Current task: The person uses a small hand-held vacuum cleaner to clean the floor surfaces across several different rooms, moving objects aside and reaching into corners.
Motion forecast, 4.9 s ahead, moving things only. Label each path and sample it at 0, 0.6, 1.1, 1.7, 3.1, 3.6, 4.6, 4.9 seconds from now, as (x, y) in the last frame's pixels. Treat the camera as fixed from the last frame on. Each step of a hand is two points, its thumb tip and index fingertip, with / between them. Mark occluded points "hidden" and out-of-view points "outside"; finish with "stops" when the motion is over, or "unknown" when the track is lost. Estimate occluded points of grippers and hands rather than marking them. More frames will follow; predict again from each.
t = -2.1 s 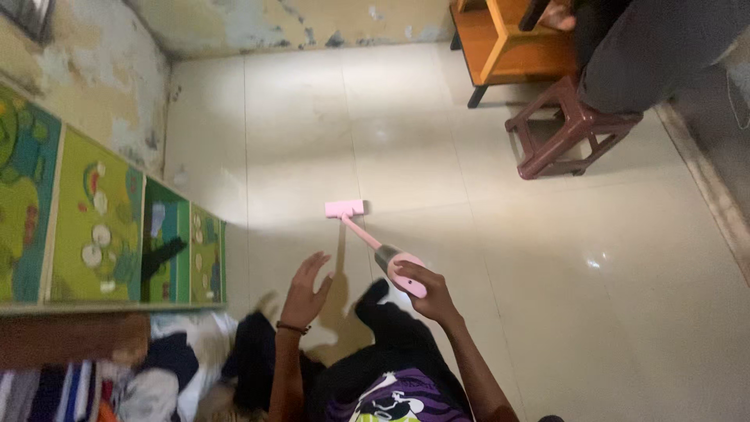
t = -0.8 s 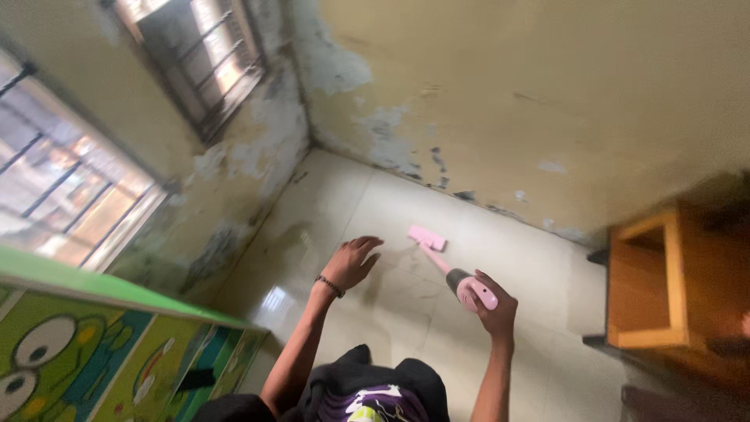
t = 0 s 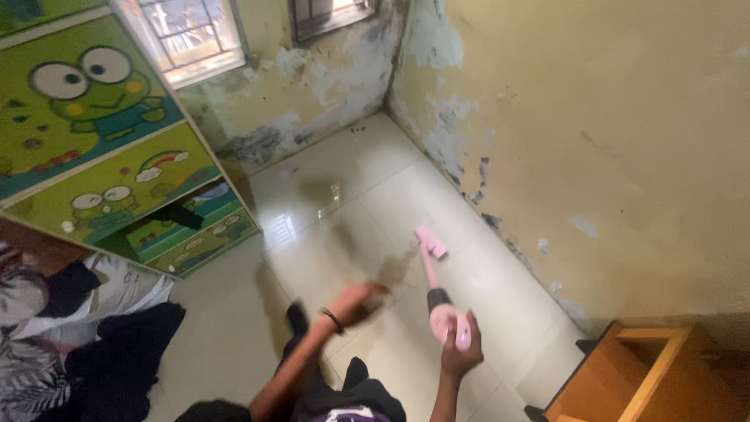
pink stick vacuum cleaner: (438, 298) outside outside outside outside (366, 305) (435, 200) (436, 231)
left hand: (383, 305)/(387, 291) outside/(263, 407) outside outside (220, 421)/(232, 403) (305, 286)/(312, 272) (407, 193)/(413, 184) (383, 226)/(387, 216)
right hand: (453, 323)/(470, 314) outside outside outside outside (368, 340)/(369, 317) (448, 212)/(454, 195) (449, 251)/(454, 230)

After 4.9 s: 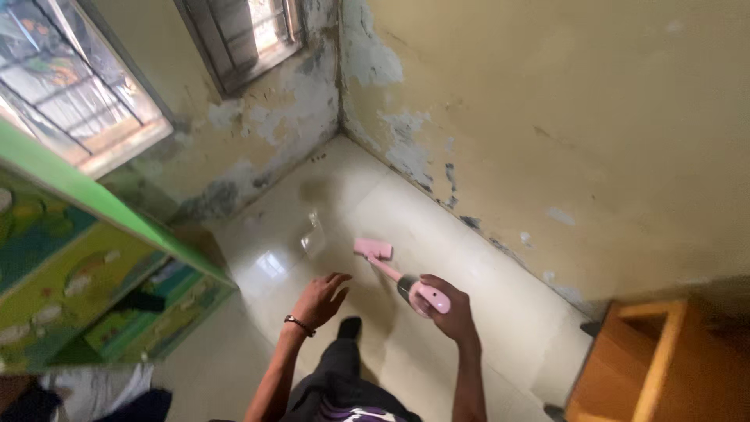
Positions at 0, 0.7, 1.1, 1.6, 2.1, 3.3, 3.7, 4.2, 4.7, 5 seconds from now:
pink stick vacuum cleaner: (405, 284) outside outside outside outside outside outside (376, 315) (383, 320) (329, 356)
left hand: (348, 289)/(350, 276) outside outside outside outside outside outside (291, 326)/(303, 301) (288, 333)/(302, 318) (247, 359)/(263, 339)
right hand: (424, 303)/(424, 279) outside outside outside outside outside outside (373, 346)/(379, 324) (381, 356)/(393, 340) (326, 389)/(337, 370)

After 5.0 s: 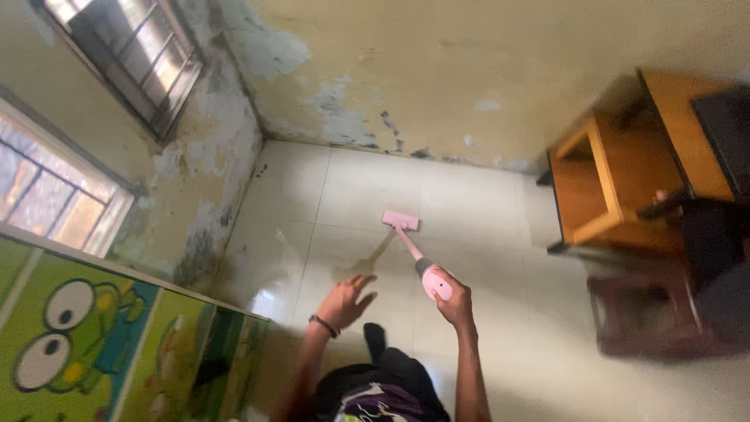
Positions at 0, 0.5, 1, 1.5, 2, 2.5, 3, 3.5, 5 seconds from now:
pink stick vacuum cleaner: (422, 264) (389, 388) outside outside outside outside (440, 310) (434, 189) (614, 408)
left hand: (375, 293)/(373, 276) (303, 419)/(307, 392) outside outside outside outside (353, 345)/(352, 324) (417, 237)/(414, 219) (641, 402)/(609, 389)
right hand: (435, 286)/(435, 267) outside/(382, 410) outside outside outside outside (465, 351)/(462, 328) (453, 200)/(456, 180) (643, 414)/(627, 384)

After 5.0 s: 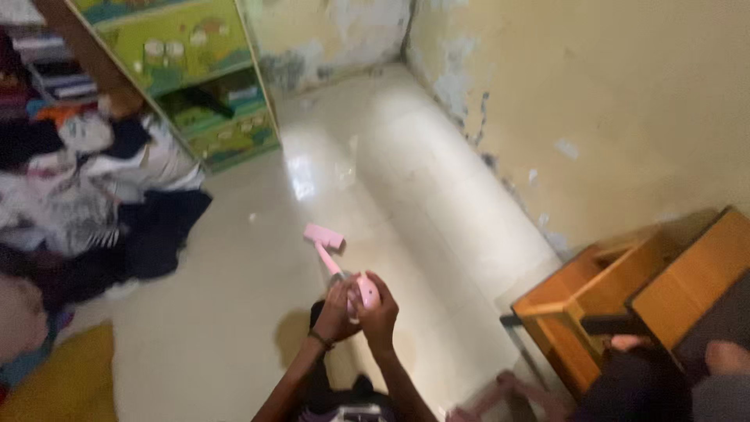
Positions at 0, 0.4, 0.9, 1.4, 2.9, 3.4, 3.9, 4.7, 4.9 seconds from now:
pink stick vacuum cleaner: (342, 279) (327, 287) (317, 230) (302, 160) (364, 43) (321, 74) (275, 87) (332, 59) (350, 61)
left hand: (368, 317)/(356, 274) (348, 308)/(334, 289) (336, 251)/(319, 223) (306, 178)/(291, 157) (358, 46)/(356, 31) (311, 86)/(312, 56) (264, 100)/(276, 75) (329, 83)/(338, 60) (331, 88)/(354, 60)
right hand: (350, 293)/(365, 273) (319, 320)/(333, 285) (411, 234)/(418, 225) (395, 187)/(402, 182) (368, 112)/(382, 122) (297, 175)/(315, 186) (237, 215)/(255, 229) (308, 46)/(333, 43) (329, 50)/(349, 47)

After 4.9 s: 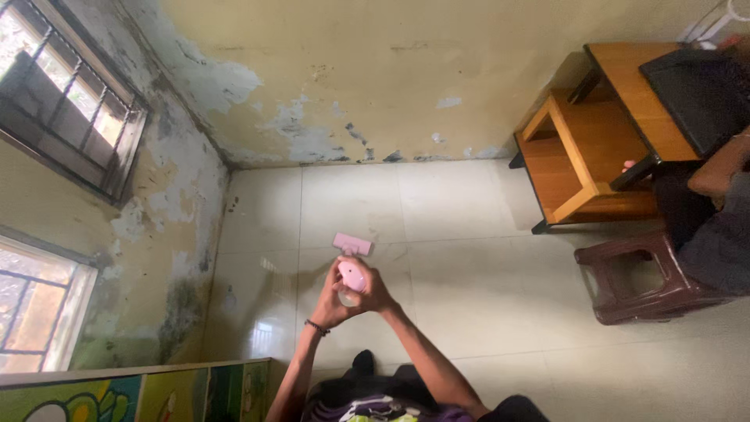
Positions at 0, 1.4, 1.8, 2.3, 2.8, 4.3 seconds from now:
pink stick vacuum cleaner: (352, 267) (469, 296) (452, 344) (467, 390) (471, 318) (456, 229)
left hand: (366, 306)/(341, 259) (475, 334)/(460, 298) (463, 379)/(450, 340) outside/(405, 391) (394, 365)/(380, 344) (423, 256)/(411, 237)
right hand: (337, 289)/(340, 261) (482, 328)/(477, 277) (462, 372)/(464, 338) (480, 420)/(481, 383) (484, 328)/(490, 305) (464, 244)/(466, 227)

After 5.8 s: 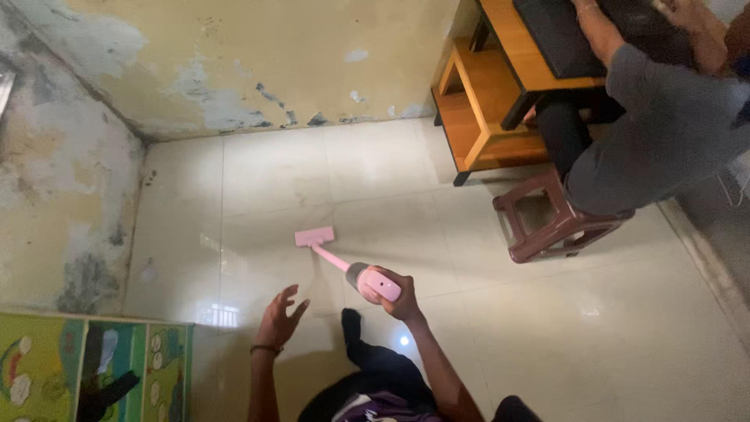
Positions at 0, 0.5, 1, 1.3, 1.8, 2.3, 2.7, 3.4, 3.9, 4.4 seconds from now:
pink stick vacuum cleaner: (356, 273) (377, 342) outside outside outside (343, 397) (318, 327) (305, 204) (296, 132) (297, 125)
left hand: (307, 304)/(295, 286) (316, 404)/(299, 384) outside/(420, 417) outside outside outside (232, 375)/(221, 357) (292, 220)/(285, 202) (276, 148)/(277, 141) (275, 147)/(278, 144)
right hand: (378, 292)/(372, 269) (395, 368)/(390, 346) outside outside outside (365, 419)/(363, 392) (338, 351)/(332, 324) (310, 237)/(302, 214) (297, 157)/(296, 135) (298, 152)/(295, 130)

